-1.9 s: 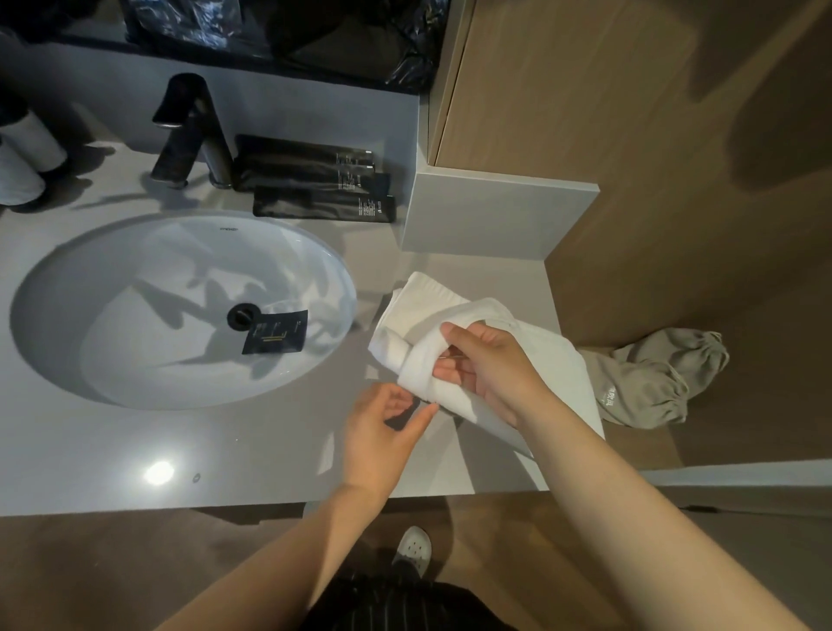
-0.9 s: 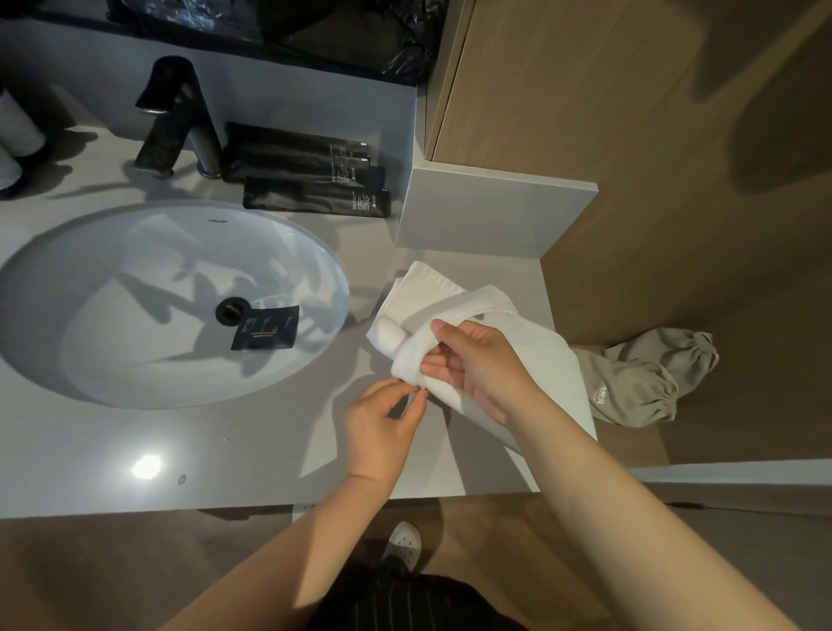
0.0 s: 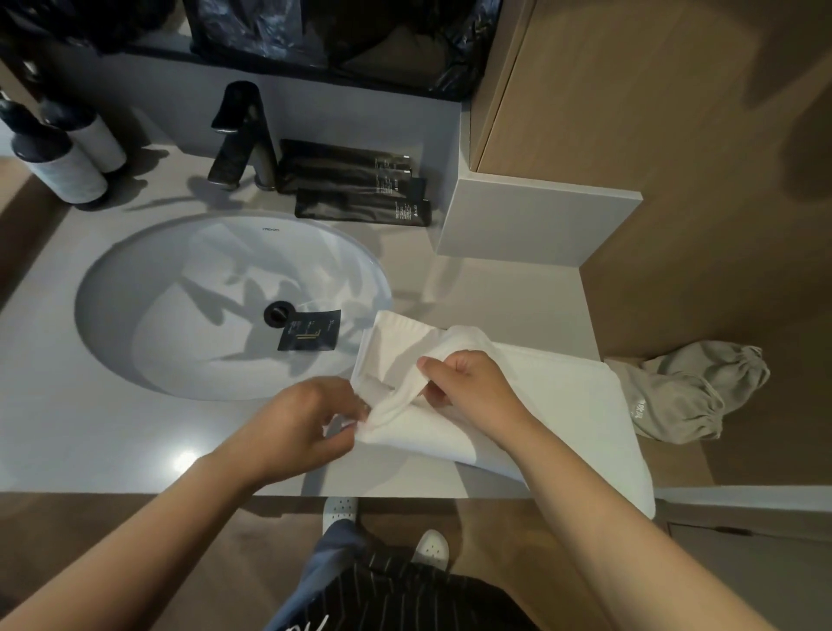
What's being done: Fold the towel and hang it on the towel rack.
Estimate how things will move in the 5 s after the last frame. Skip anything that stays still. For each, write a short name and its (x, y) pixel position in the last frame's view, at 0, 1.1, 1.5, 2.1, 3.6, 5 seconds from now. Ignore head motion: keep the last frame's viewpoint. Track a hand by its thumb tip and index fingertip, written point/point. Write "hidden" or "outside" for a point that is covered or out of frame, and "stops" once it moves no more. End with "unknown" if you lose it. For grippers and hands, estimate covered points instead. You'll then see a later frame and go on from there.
white hand towel: (539, 410) (509, 415) (507, 419) (525, 408) (479, 335) outside
left hand: (358, 430)/(368, 424) (367, 461)/(350, 498) (365, 470)/(336, 508) (379, 404)/(349, 406) (433, 234)/(445, 205) unknown
right hand: (423, 360)/(444, 403) (391, 358)/(394, 359) (379, 360)/(380, 359) (423, 356)/(431, 345) (471, 170)/(456, 177) unknown

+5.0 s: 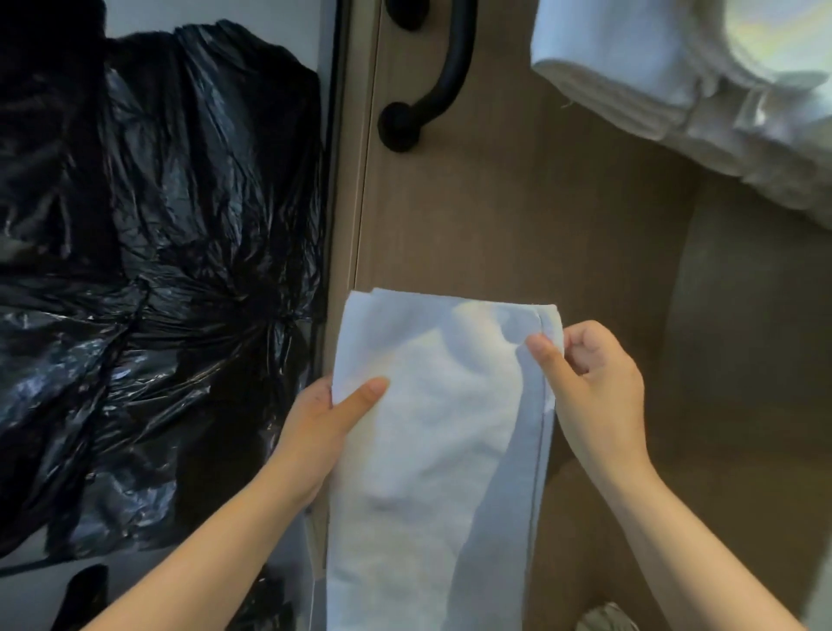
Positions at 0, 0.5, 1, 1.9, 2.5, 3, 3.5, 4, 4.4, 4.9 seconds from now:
white hand towel: (435, 494) (434, 466) (341, 347) (422, 202) (471, 111) (467, 122) (470, 121) (467, 116) (440, 100) (442, 98)
left hand: (382, 387)/(385, 378) (370, 357)/(364, 362) (253, 268)/(276, 274) (348, 156)/(338, 95) outside outside outside outside/(424, 41) outside/(420, 30) outside
right hand: (536, 331)/(553, 362) (553, 334)/(563, 328) (429, 191)/(442, 180) outside outside outside outside outside outside outside

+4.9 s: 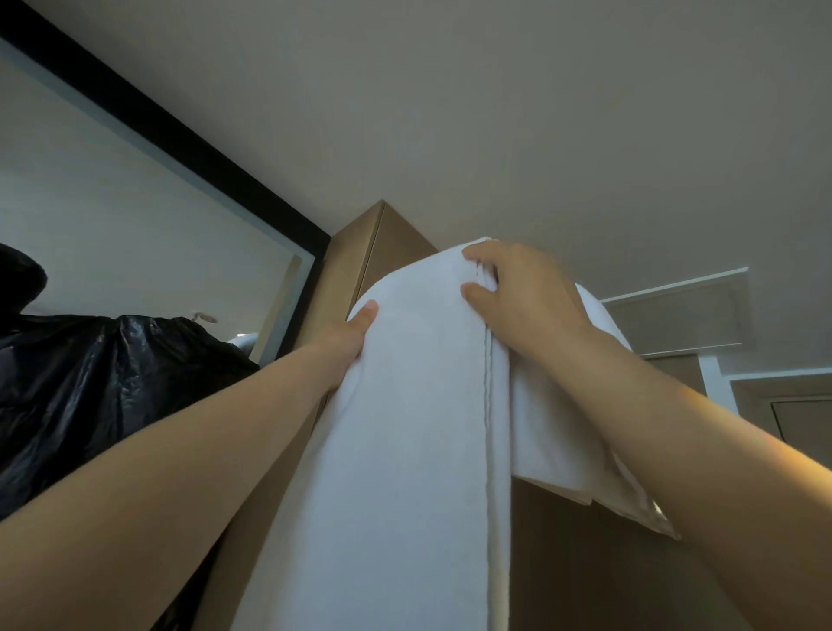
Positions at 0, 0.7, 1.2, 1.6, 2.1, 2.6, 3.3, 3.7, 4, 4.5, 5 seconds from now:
white hand towel: (403, 442) (402, 450) (418, 451) (403, 459) (400, 452) (408, 434) (418, 448) (412, 450) (406, 443) (424, 394) (410, 420)
left hand: (372, 292)/(362, 329) (377, 298)/(362, 324) (368, 343)/(377, 381) (361, 342)/(350, 372) (363, 310)/(349, 344) (384, 300)/(362, 326) (392, 345)/(376, 381) (387, 380)/(373, 391) (374, 361)/(365, 394) (361, 327)/(356, 363) (353, 338)/(351, 362)
right hand: (470, 279)/(467, 240) (448, 282)/(484, 285) (458, 269)/(487, 277) (477, 273)/(507, 249) (443, 302)/(453, 251) (462, 287)/(488, 297) (451, 305)/(484, 294) (457, 338)/(492, 281) (463, 314)/(493, 336) (455, 259)/(478, 261) (434, 290)/(462, 286)

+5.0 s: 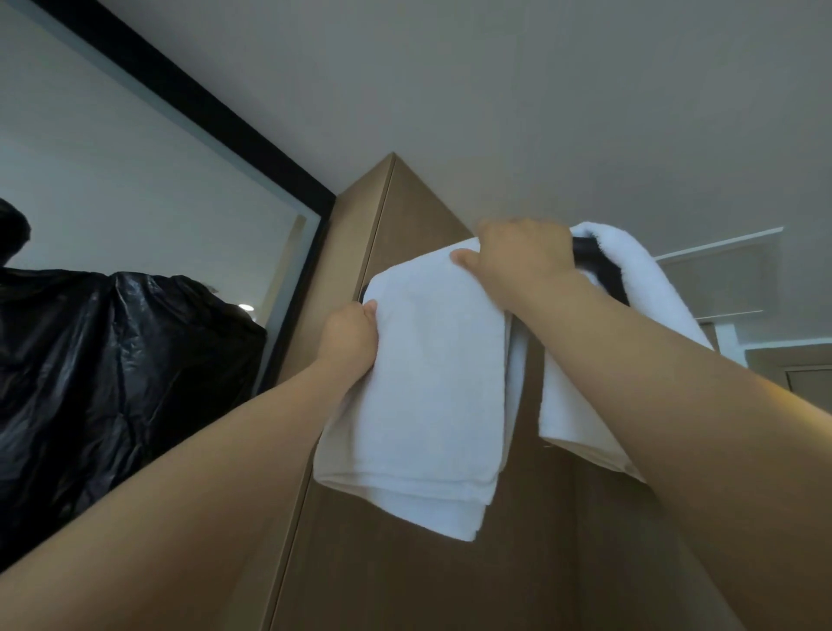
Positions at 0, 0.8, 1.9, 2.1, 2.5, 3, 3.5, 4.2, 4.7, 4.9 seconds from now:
white hand towel: (429, 384) (422, 380) (433, 360) (430, 364) (431, 356) (427, 329) (435, 330) (437, 330) (439, 338) (442, 343)
left hand: (367, 299)/(364, 325) (382, 366)/(382, 386) (365, 329)/(375, 338) (368, 340)/(357, 339) (473, 413)/(431, 309) (464, 413)/(443, 334) (454, 399)/(458, 383) (494, 421)/(438, 368) (462, 414)/(432, 360) (459, 415)/(429, 397)
right hand: (458, 243)/(486, 240) (452, 399)/(489, 441) (450, 282)/(463, 272) (462, 302)/(459, 275) (458, 292)/(468, 280) (495, 268)/(497, 284) (525, 253)/(517, 261) (510, 263)/(492, 265) (561, 430)/(548, 409) (523, 444)/(530, 485)

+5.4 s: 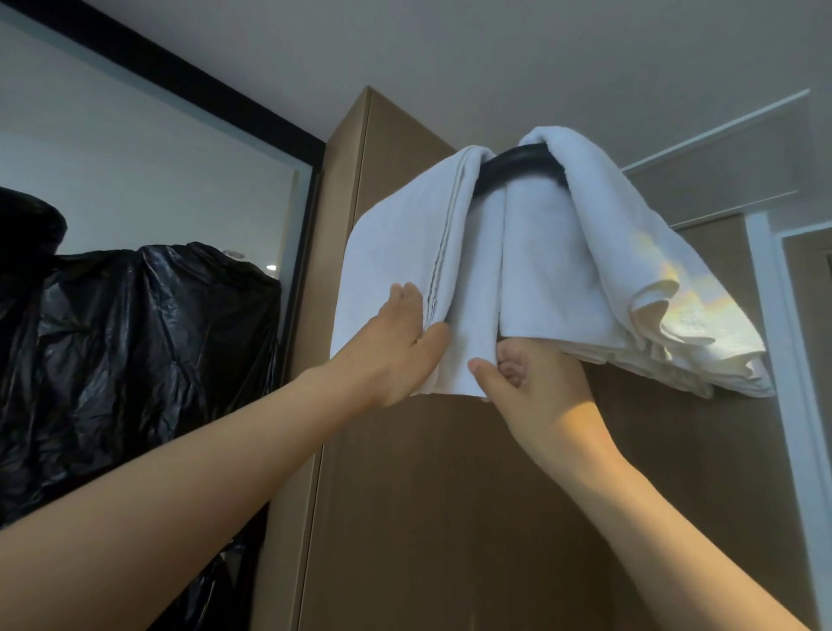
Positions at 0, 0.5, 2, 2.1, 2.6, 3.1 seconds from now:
left hand: (441, 323)/(427, 316) (434, 317)/(440, 300) (373, 345)/(416, 363) (370, 344)/(412, 356) (374, 345)/(392, 355) (376, 362)/(384, 375)
right hand: (476, 358)/(514, 393) (466, 362)/(478, 349) (439, 344)/(472, 360) (441, 347)/(477, 366) (442, 357)/(479, 374) (449, 354)/(471, 368)

